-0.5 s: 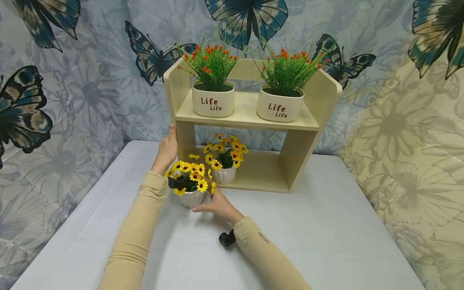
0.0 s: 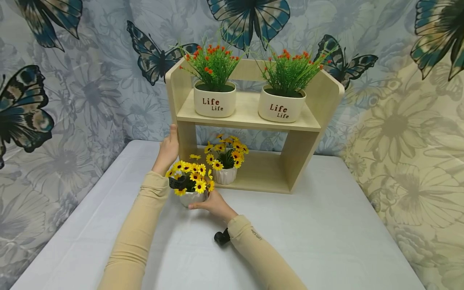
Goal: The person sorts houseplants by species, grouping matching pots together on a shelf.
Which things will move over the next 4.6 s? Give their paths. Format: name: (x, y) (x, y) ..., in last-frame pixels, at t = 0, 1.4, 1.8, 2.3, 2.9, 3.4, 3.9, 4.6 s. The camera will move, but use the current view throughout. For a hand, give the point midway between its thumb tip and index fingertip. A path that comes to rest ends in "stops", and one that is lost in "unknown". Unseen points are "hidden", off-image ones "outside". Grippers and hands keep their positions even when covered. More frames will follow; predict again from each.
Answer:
yellow daisies in white ribbed pot: (191, 186) (191, 185) (191, 185) (200, 186) (215, 181) (234, 184) (254, 177) (265, 169)
right hand: (200, 190) (192, 195) (194, 195) (201, 193) (218, 189) (239, 188) (260, 182) (270, 176)

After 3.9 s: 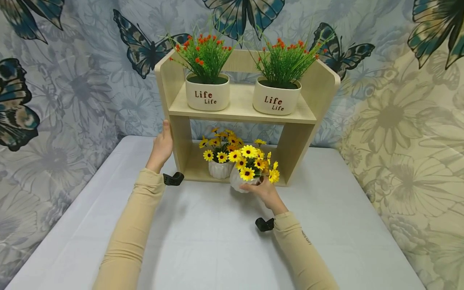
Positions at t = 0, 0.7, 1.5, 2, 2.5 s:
yellow daisies in white ribbed pot: (250, 171) (261, 162) (263, 158) stops
right hand: (256, 175) (266, 170) stops

